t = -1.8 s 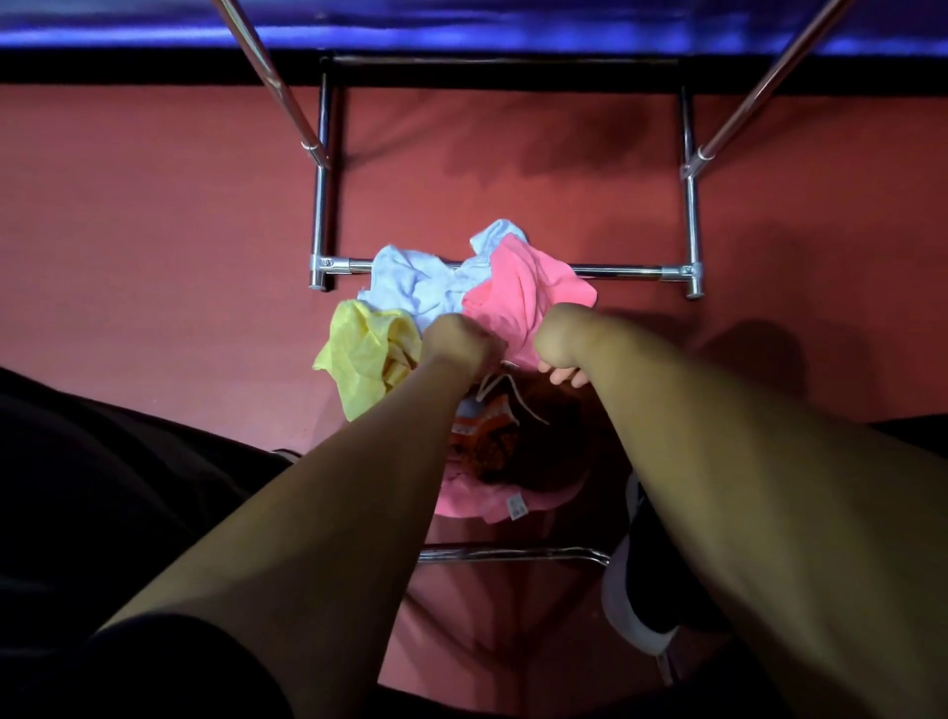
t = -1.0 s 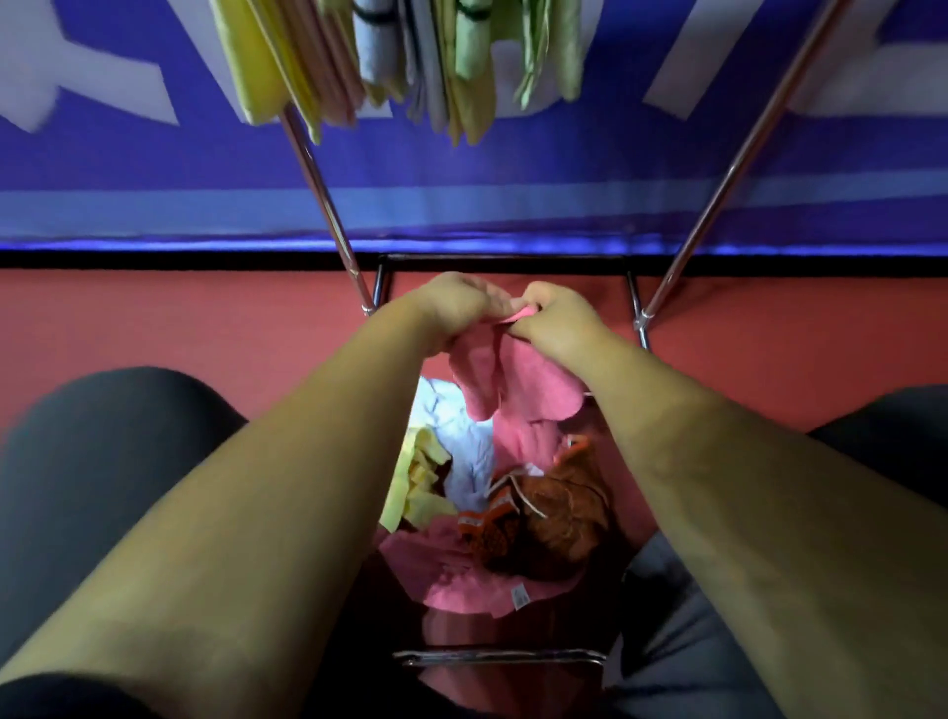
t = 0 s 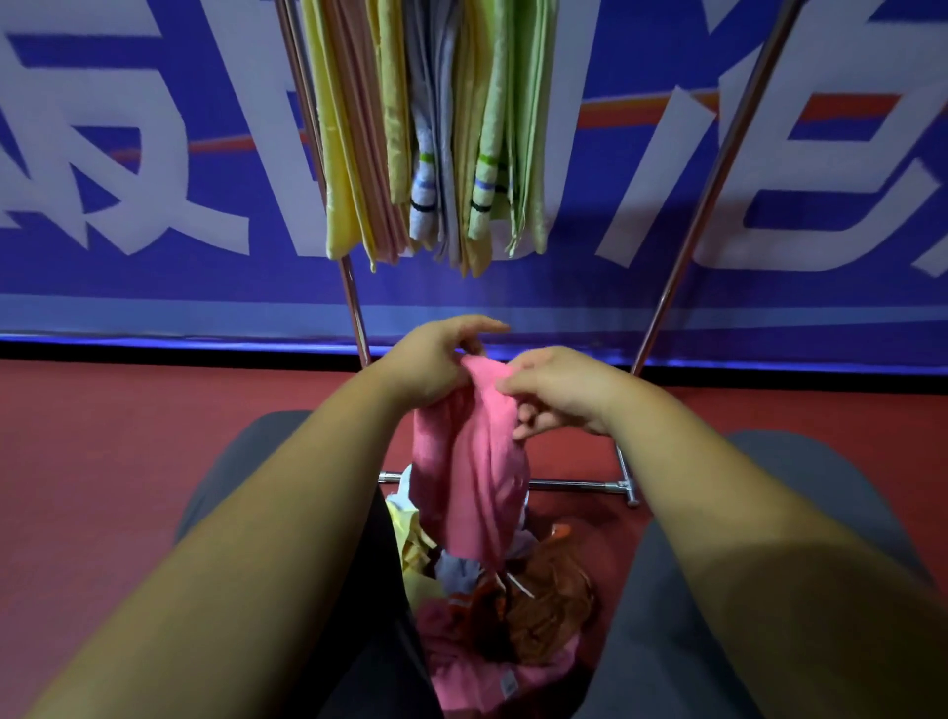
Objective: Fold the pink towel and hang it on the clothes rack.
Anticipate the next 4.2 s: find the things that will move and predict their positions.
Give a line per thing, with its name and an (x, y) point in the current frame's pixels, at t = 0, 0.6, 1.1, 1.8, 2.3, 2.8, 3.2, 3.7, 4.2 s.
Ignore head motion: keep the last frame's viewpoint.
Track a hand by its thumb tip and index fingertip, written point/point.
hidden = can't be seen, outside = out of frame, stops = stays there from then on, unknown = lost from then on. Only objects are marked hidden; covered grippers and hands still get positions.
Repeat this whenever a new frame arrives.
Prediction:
pink towel: (471, 460) (504, 444) (518, 430) (507, 431) (517, 409) (509, 433) (509, 439) (497, 458) (497, 460)
left hand: (466, 373)/(499, 336) (482, 394)/(501, 383) (494, 351)/(486, 329) (506, 357)/(492, 346) (439, 364)/(426, 365) (446, 308)/(462, 347) (474, 363)/(473, 362) (480, 354)/(483, 342) (481, 358)/(484, 339)
right hand: (498, 392)/(503, 387) (496, 424)/(511, 425) (540, 389)/(546, 393) (534, 308)/(544, 326) (621, 293)/(615, 315) (582, 316)/(577, 322) (539, 321)/(536, 326) (500, 348)/(489, 348) (497, 358)/(484, 351)

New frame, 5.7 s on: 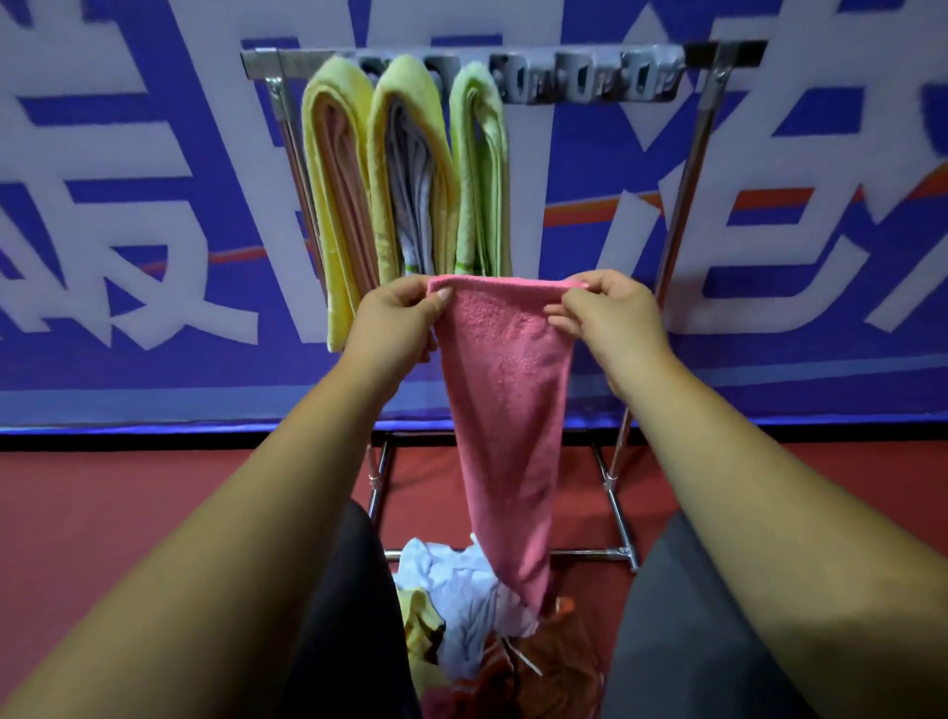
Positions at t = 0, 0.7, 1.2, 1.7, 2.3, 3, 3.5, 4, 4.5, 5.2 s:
pink towel: (507, 422) (480, 335) (478, 393) (475, 420) (463, 390) (480, 379) (508, 421) (504, 394) (510, 450) (476, 381)
left hand: (442, 295)/(454, 300) (404, 78)/(415, 81) (383, 105)/(369, 110) (440, 135)/(449, 164) (467, 141)/(480, 139) (497, 251)/(503, 258) (462, 214)/(487, 228) (453, 296)/(465, 299) (476, 379)/(485, 401) (489, 411)/(484, 416)
right hand: (576, 302)/(564, 291) (596, 90)/(584, 88) (564, 115)/(556, 115) (476, 128)/(485, 154) (460, 103)/(451, 119) (545, 40)/(520, 49) (545, 216)/(491, 272) (517, 354)/(509, 321) (522, 394)/(516, 371) (497, 385)/(491, 351)

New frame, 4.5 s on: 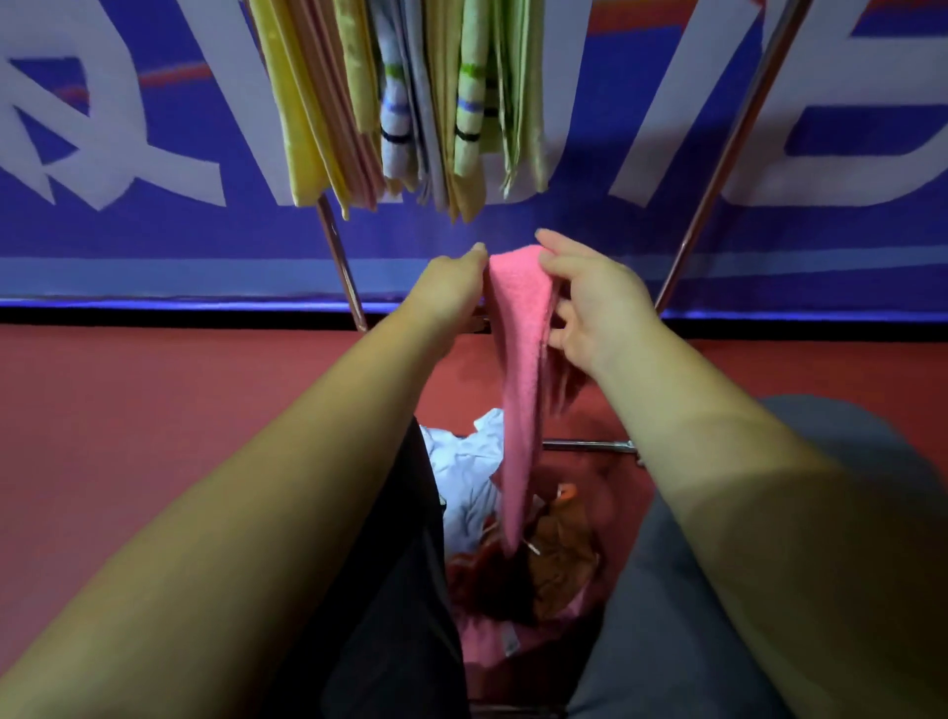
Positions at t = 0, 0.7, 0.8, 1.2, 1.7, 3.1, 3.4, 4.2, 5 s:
pink towel: (523, 341) (485, 254) (488, 259) (526, 282) (561, 278) (564, 292) (560, 291) (544, 365) (537, 264)
left hand: (484, 250)/(495, 280) (499, 293)/(492, 300) (486, 296)/(483, 308) (486, 339)/(477, 346) (502, 272)/(508, 261) (489, 361)/(485, 343) (488, 356)/(479, 359) (539, 313)/(535, 307) (513, 280)/(498, 252)
right hand: (543, 269)/(537, 239) (512, 257)/(505, 210) (524, 262)/(513, 210) (574, 275)/(583, 203) (590, 318)/(646, 280) (589, 230)/(591, 282) (595, 248)/(590, 277) (562, 256)/(578, 291) (553, 252)/(544, 265)

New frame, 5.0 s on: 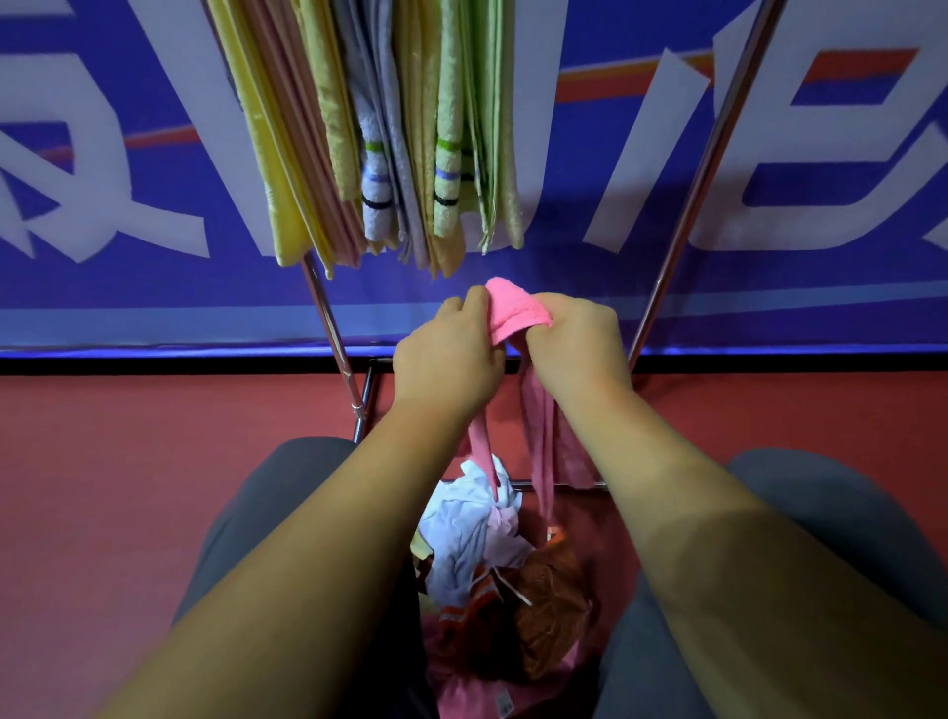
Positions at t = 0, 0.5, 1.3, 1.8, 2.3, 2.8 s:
pink towel: (515, 319) (504, 188) outside outside (464, 2) (442, 12)
left hand: (492, 335)/(477, 308) (443, 195)/(453, 183) outside outside outside (441, 90)/(450, 71)
right hand: (531, 308)/(522, 319) (551, 197)/(530, 190) outside outside outside (448, 10)/outside

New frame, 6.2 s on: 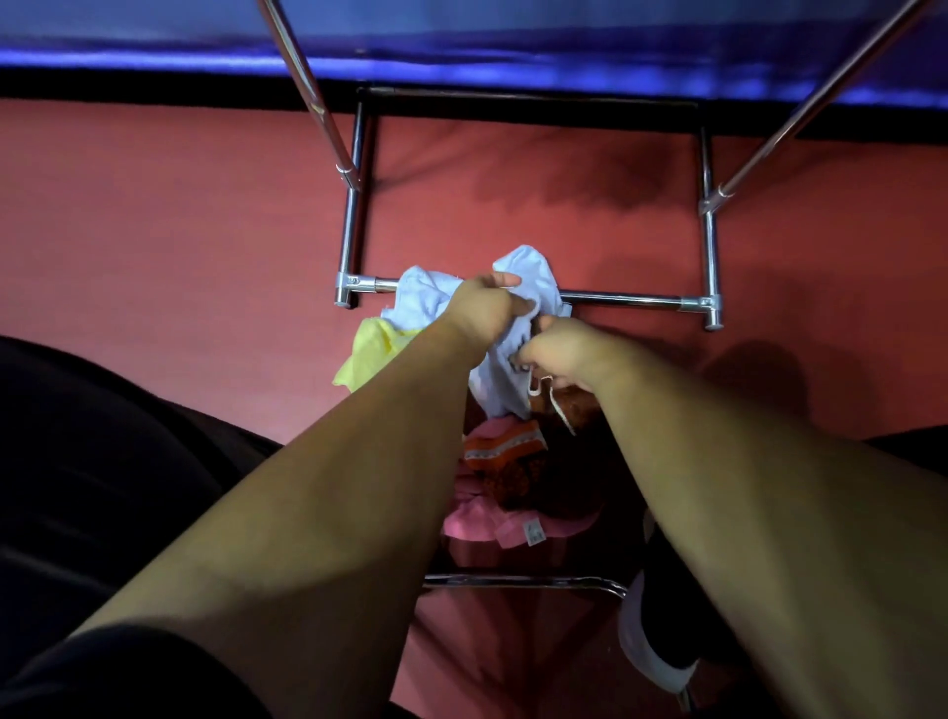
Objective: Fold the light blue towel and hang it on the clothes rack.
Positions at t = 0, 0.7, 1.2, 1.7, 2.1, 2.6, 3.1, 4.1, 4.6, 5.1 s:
light blue towel: (508, 334) (577, 234) (710, 508) (676, 362) (702, 363) (677, 375) (501, 490) (612, 398) (643, 323) (685, 319)
left hand: (529, 310)/(518, 290) (507, 69)/(560, 226) (504, 209)/(456, 176) (484, 334)/(441, 268) (584, 126)/outside outside outside outside/(513, 105) (568, 107)/(480, 133) (424, 152)/(439, 144)
right hand: (517, 361)/(513, 345) (618, 8)/(560, 91) (584, 224)/(597, 181) outside/(771, 93) (746, 99)/(711, 56) (681, 137)/(664, 162) (557, 111)/(546, 104) outside/(719, 56) outside outside

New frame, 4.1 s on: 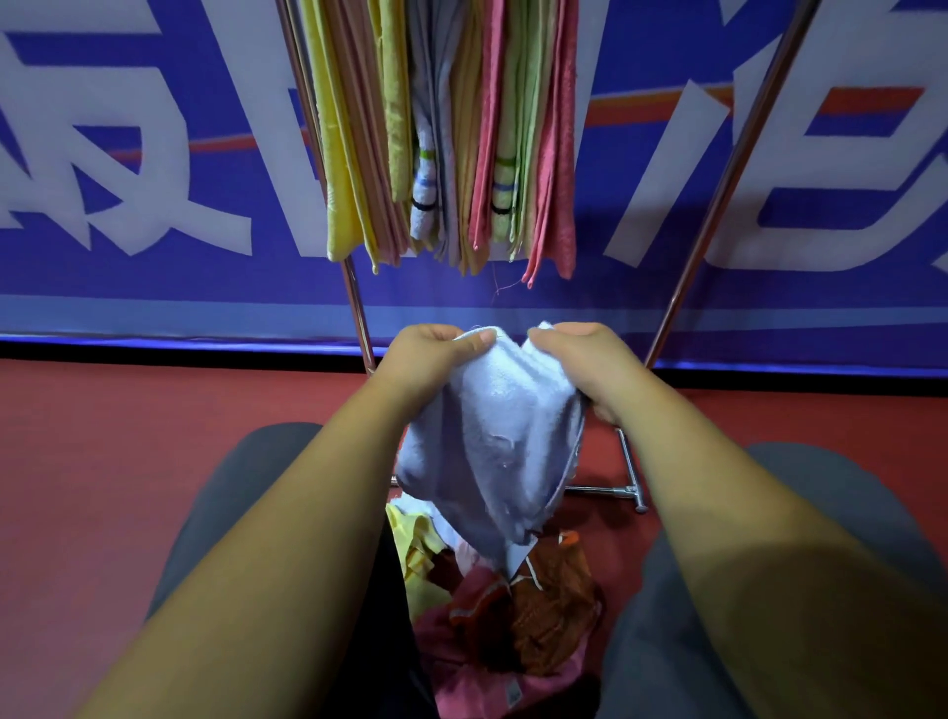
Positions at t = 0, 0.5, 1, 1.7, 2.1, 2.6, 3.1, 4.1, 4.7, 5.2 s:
light blue towel: (496, 437) (510, 426) (534, 435) (527, 466) (518, 479) (520, 471) (520, 456) (527, 341) (523, 276) (505, 371)
left hand: (492, 333)/(469, 367) (486, 368)/(460, 375) (440, 382)/(446, 379) (500, 389)/(514, 371) (511, 383)/(515, 372) (513, 371)/(514, 362) (509, 363)/(510, 356) (463, 104)/(474, 124) outside (429, 18)/(438, 50)
right hand: (532, 334)/(530, 355) (622, 305)/(618, 345) (658, 318)/(654, 342) (535, 352)/(534, 378) (521, 384)/(514, 390) (520, 374)/(508, 377) (519, 348)/(517, 364) (639, 127)/(638, 129) outside (606, 62)/(597, 54)

